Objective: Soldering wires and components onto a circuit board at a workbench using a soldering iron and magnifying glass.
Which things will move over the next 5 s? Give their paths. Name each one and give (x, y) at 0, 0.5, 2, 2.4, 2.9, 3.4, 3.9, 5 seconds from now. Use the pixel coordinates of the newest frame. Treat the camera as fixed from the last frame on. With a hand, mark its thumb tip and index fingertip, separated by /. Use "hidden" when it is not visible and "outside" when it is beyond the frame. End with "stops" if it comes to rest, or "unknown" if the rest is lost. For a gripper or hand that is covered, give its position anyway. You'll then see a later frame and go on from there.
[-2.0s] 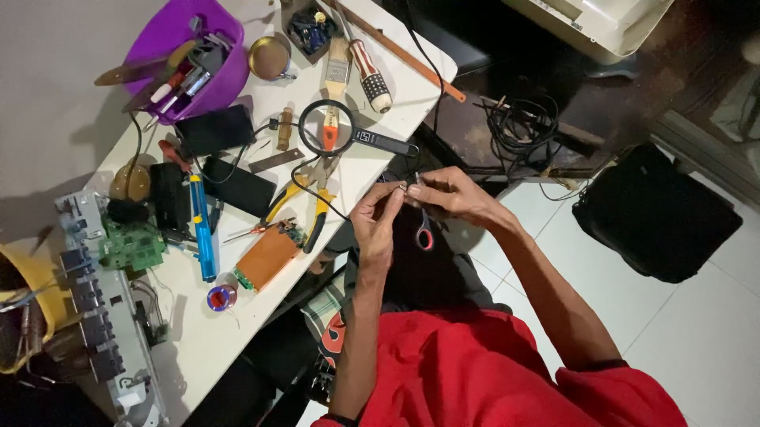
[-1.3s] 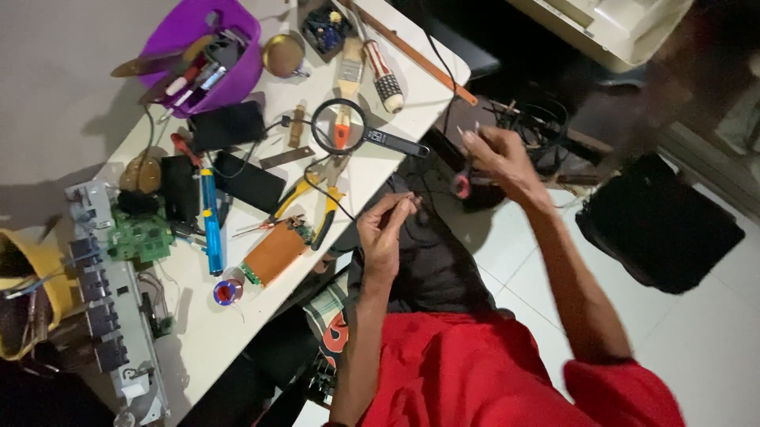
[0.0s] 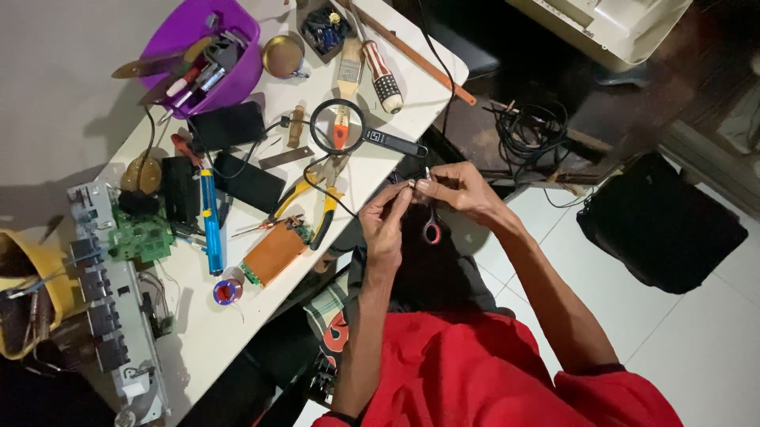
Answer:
red and black handled scissors: (431, 215) (467, 185) (430, 217) (425, 220) (427, 218) (433, 216) (424, 218) (427, 221)
right hand: (407, 179)/(434, 202) (464, 151)/(474, 164) (412, 185)/(429, 203) (403, 188)/(422, 206) (403, 184)/(433, 206) (425, 182)/(437, 203) (407, 180)/(423, 203) (407, 187)/(418, 206)

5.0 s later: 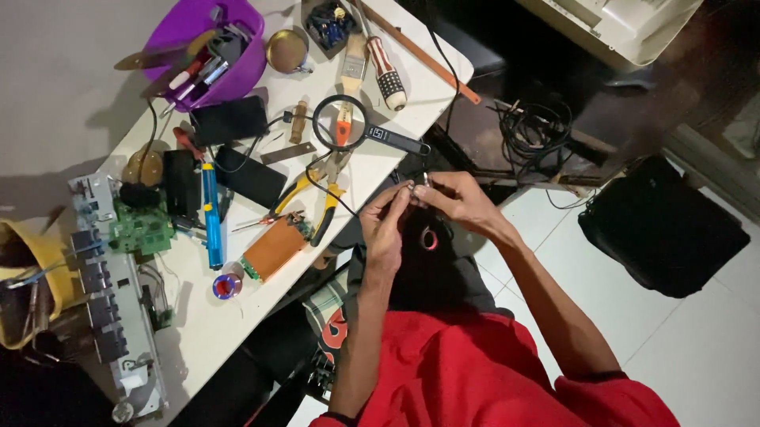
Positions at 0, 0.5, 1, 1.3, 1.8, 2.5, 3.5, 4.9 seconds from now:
red and black handled scissors: (427, 221) (433, 214) (450, 203) (443, 197) (451, 189) (454, 189) (453, 189) (450, 182)
left hand: (408, 191)/(410, 183) (412, 189)/(415, 184) (409, 192)/(409, 182) (411, 193)/(412, 184) (418, 193)/(422, 193) (425, 193)/(426, 190) (422, 193)/(425, 191) (418, 195)/(421, 193)
right hand: (408, 186)/(418, 205) (412, 183)/(435, 203) (426, 183)/(445, 194) (416, 179)/(420, 184) (426, 184)/(434, 188) (428, 181)/(443, 194) (433, 194)/(433, 182) (439, 188)/(448, 178)

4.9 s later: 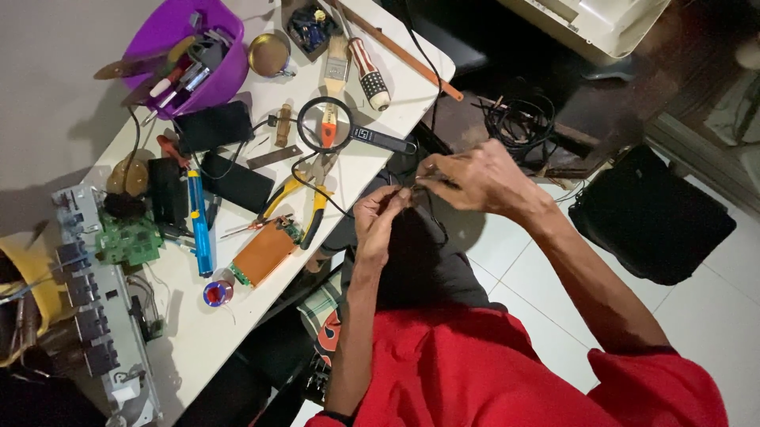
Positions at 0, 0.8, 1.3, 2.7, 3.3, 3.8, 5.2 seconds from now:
red and black handled scissors: (437, 179) (448, 182) hidden hidden hidden (458, 180) (463, 183)
right hand: (426, 186)/(435, 175) (425, 189)/(427, 191) (433, 193)/(434, 190) (431, 196)/(439, 193) (436, 199)/(435, 194) (433, 183)/(436, 183) (436, 189)/(440, 186)

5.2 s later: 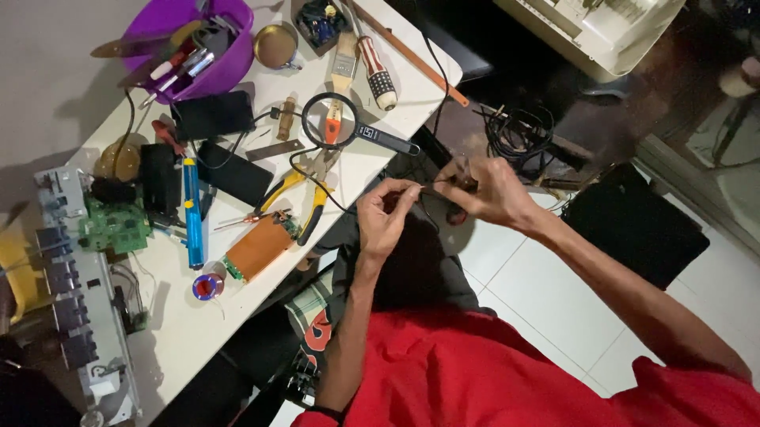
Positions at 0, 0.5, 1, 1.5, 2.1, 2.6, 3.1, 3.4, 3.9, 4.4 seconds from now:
red and black handled scissors: (463, 184) (453, 203) (451, 198) (443, 203) (439, 179) (418, 183) (472, 163) (475, 146) (472, 115) (471, 138)
thin black cable with stripped end: (332, 200) (333, 201) (323, 193) (318, 195) (319, 191) (322, 190) (317, 185) (318, 188) (321, 195) (329, 203)
left hand: (417, 188)/(418, 189) (420, 190)/(419, 188) (377, 176)/(382, 172) (340, 174)/(352, 172) (371, 178)/(374, 180) (395, 178)/(398, 179) (385, 173)/(383, 175) (378, 177)/(382, 170) (382, 187)/(379, 171) (389, 190)/(385, 176)
right hand: (436, 189)/(440, 186) (424, 188)/(444, 193) (431, 180)/(448, 203) (438, 198)/(449, 217) (409, 177)/(421, 174) (415, 176)/(426, 180) (462, 147)/(466, 160) (471, 154)/(471, 145) (456, 137)/(457, 116) (433, 169)/(433, 165)

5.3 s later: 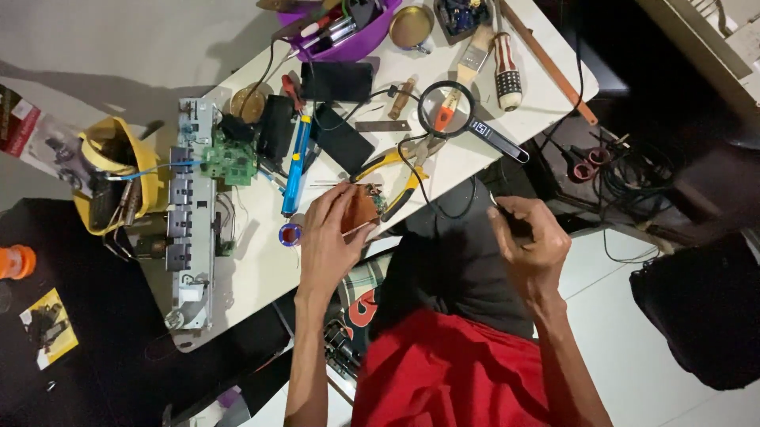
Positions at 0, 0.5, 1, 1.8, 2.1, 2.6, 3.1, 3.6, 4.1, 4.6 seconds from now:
thin black cable with stripped end: (439, 213) (439, 212) (439, 211) (439, 189) (431, 169) (437, 166) (431, 167) stops
orange battery pack with circuit board: (359, 209) (355, 207) (340, 199) (400, 220) (443, 222) (451, 217) stops
left hand: (374, 224)/(356, 188) (369, 217)/(347, 182) (366, 211)/(331, 173) (411, 212)/(398, 189) (454, 218)/(441, 197) (462, 210)/(444, 196) stops
right hand: (494, 205)/(500, 200) (476, 213)/(478, 211) (478, 215)/(480, 213) (471, 219)/(474, 217) (485, 215)/(489, 215) (494, 199)/(495, 196) stops

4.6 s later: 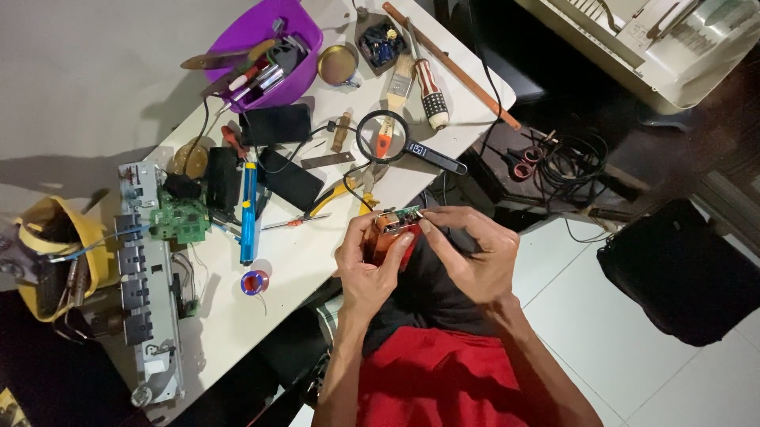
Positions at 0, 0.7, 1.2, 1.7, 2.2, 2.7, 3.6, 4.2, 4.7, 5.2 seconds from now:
thin black cable with stripped end: (361, 199) (364, 203) (368, 204) (370, 207) (373, 206) (372, 205) (373, 206) (367, 205) (366, 209) (375, 231)
orange battery pack with circuit board: (394, 237) (394, 239) (400, 239) (400, 242) (403, 244) (404, 245) (405, 250) (397, 249) (395, 259) (398, 278)
left hand: (406, 233)/(385, 217) (415, 239)/(391, 219) (420, 243)/(397, 223) (421, 244)/(400, 227) (422, 248)/(402, 229) (421, 249)/(403, 230) (421, 253)/(403, 234) (405, 239)/(390, 228) (401, 236)/(390, 226) (376, 248)/(391, 238)
right hand: (424, 220)/(424, 217) (432, 226)/(429, 219) (444, 228)/(434, 218) (440, 231)/(436, 227) (445, 231)/(436, 226) (449, 237)/(437, 238) (449, 238)/(440, 241) (447, 239)/(447, 226) (453, 242)/(460, 234) (447, 247)/(449, 243)

